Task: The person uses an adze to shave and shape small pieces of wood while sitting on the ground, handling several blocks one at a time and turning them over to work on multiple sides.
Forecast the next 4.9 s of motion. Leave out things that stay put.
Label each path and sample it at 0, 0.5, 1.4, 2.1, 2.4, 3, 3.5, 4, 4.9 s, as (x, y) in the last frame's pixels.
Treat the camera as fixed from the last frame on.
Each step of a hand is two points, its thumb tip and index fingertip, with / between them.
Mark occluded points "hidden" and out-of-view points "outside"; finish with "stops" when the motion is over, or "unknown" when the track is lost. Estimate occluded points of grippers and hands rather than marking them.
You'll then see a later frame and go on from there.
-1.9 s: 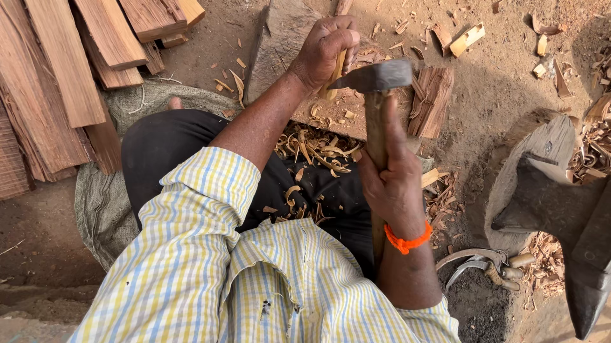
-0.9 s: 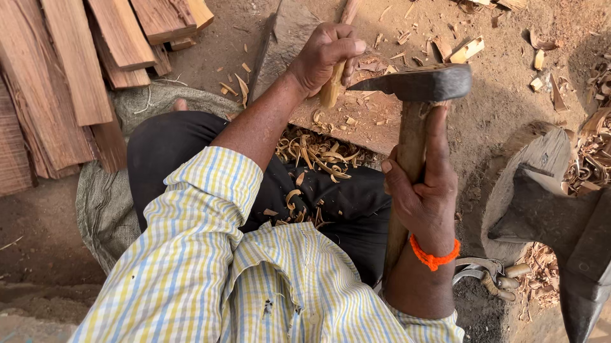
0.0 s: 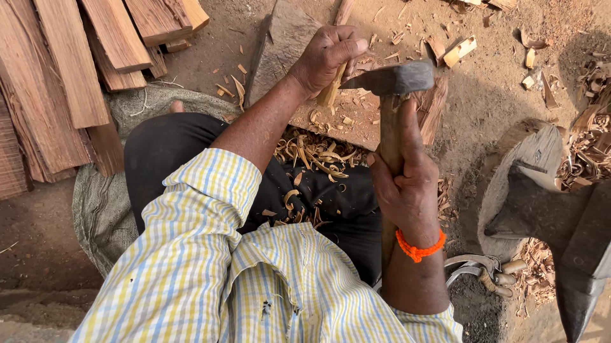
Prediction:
adze with wooden handle: (391, 135) (399, 143) (385, 139) (370, 139) (354, 142) (372, 138) (395, 166) (391, 176) (398, 195)
pale rounded wooden peg: (332, 84) (332, 78) (333, 74) (333, 80) (332, 78) (332, 67) (346, 64) (353, 8) (388, 31)
left hand: (362, 48)/(350, 62) (363, 38)/(348, 66) (363, 27)/(352, 52) (363, 34)/(345, 54) (360, 35)/(346, 57) (357, 17)/(347, 44) (355, 32)/(348, 24) (336, 1)/outside (321, 273)/(316, 231)
right hand: (376, 157)/(412, 106) (382, 164)/(422, 114) (371, 160)/(406, 111) (360, 162)/(384, 110) (347, 161)/(364, 107) (360, 161)/(388, 111) (384, 180)/(415, 136) (374, 190)/(410, 149) (378, 207)/(418, 171)

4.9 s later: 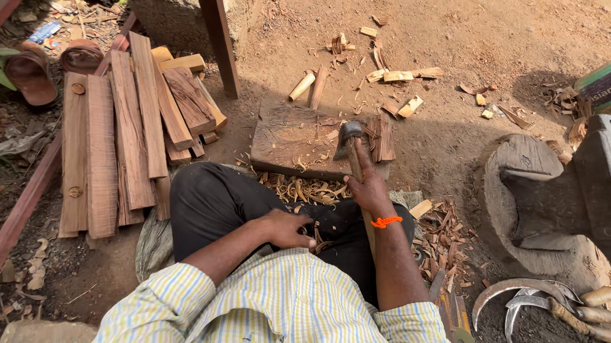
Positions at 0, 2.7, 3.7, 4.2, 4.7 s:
reddish-brown wood block: (381, 136) (381, 136) (381, 136) (386, 140) (322, 99)
right hand: (346, 180)/(359, 139) (354, 175)/(375, 133) (341, 167)/(352, 139) (338, 175)/(351, 146) (345, 188)/(362, 149)

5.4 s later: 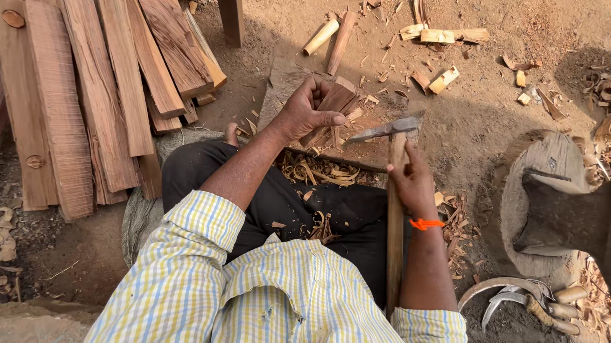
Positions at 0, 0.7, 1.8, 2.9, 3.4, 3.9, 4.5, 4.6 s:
adze with wooden handle: (396, 171) (382, 156) (329, 149) (339, 117) (368, 99) (331, 111) (423, 85) (472, 112)
reddish-brown wood block: (330, 109) (304, 93) (308, 96) (312, 90) (310, 90) (310, 96) stops
left hand: (339, 114)/(332, 91) (302, 61)/(307, 75) (299, 61)/(304, 62) (308, 52)/(322, 62) (310, 61)/(312, 70) (312, 56)/(316, 67) (313, 62)/(315, 73) (314, 62)/(315, 73)
right hand: (391, 168)/(409, 138) (299, 168)/(310, 162) (331, 181)/(339, 131) (338, 151)/(355, 100) (366, 149)/(392, 86) (336, 146)/(345, 91) (399, 145)/(449, 84) (435, 137)/(525, 78)

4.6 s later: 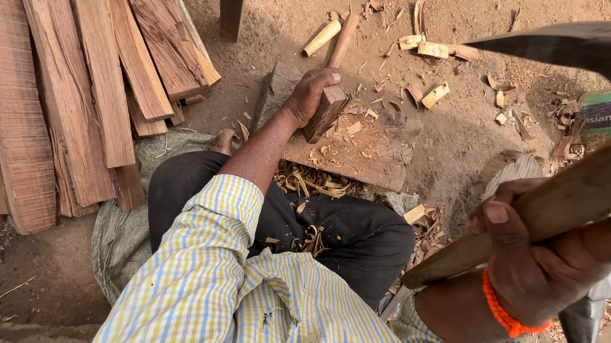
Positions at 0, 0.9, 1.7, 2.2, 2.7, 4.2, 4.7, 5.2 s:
adze with wooden handle: (544, 205) (539, 260) (524, 258) (359, 139) (519, 260) (525, 225) (356, 147) (370, 142)
reddish-brown wood block: (326, 112) (323, 107) (324, 114) (318, 96) (324, 111) (329, 102) (325, 101) (324, 108)
left hand: (336, 76)/(333, 88) (330, 70)/(328, 81) (335, 77)/(327, 86) (325, 57)/(329, 65) (332, 73)/(329, 83) (341, 72)/(340, 81) (331, 61)/(335, 70) (337, 69)/(338, 80)
right hand: (483, 207)/(604, 184) (447, 193)/(539, 144) (443, 203)/(518, 155) (350, 173)/(372, 123) (452, 202)/(538, 154) (421, 194)/(468, 161) (346, 177)/(369, 125) (376, 186)/(406, 140)

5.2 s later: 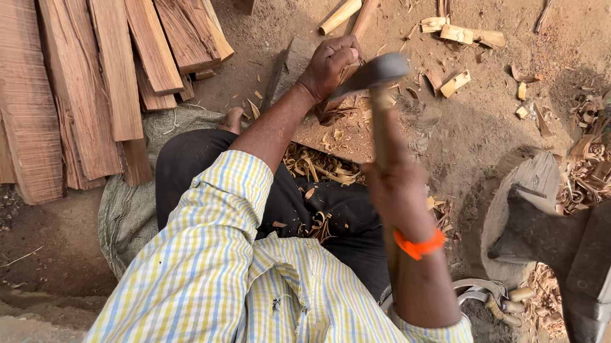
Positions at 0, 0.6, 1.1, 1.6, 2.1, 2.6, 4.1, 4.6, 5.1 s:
adze with wooden handle: (384, 129) (464, 140) (364, 138) (413, 137) (403, 159) (411, 187) stops
reddish-brown wood block: (336, 91) (340, 81) (331, 76) (335, 85) (341, 84) (333, 90) (367, 206) (399, 310) (396, 334)
left hand: (353, 49)/(353, 61) (348, 51)/(349, 62) (340, 37)/(348, 50) (346, 50)/(347, 62) (362, 61)/(354, 42) (348, 109)/(332, 84) (368, 227)/(371, 197) (394, 316)/(419, 330) (383, 334)/(401, 310)
right hand: (388, 174)/(425, 126) (419, 180)/(483, 130) (353, 170)/(379, 122) (381, 173)/(415, 121) (386, 171)/(417, 132) (335, 209)/(333, 194) (435, 233)/(486, 229) (394, 313)/(422, 324) outside

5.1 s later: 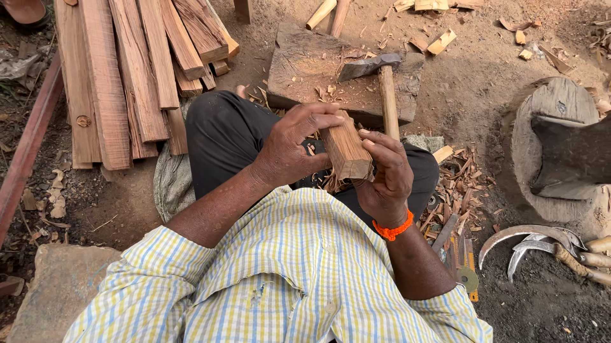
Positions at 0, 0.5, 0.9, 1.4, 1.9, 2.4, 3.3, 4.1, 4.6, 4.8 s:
adze with wooden handle: (389, 103) (389, 103) (389, 103) (394, 72) (371, 66) outside (369, 5) (355, 11) outside outside
reddish-brown wood block: (345, 146) (347, 145) (330, 103) (308, 56) (313, 42) (315, 39) (319, 42) (313, 46) (318, 48) (316, 41)
left hand: (343, 162)/(341, 121) (337, 168)/(336, 131) (313, 127)/(313, 104) (301, 51)/(306, 53) (306, 4)/(320, 26) (317, 11)/(323, 26) (322, 10)/(319, 28) (315, 10)/(318, 27) (316, 15)/(315, 31) (315, 13)/(320, 25)
right hand: (345, 170)/(366, 147) (354, 162)/(367, 137) (363, 113)/(372, 94) (383, 111)/(400, 63) (365, 101)/(376, 53) (371, 46)/outside (359, 50)/outside (351, 55)/outside (359, 39)/outside (360, 39)/outside

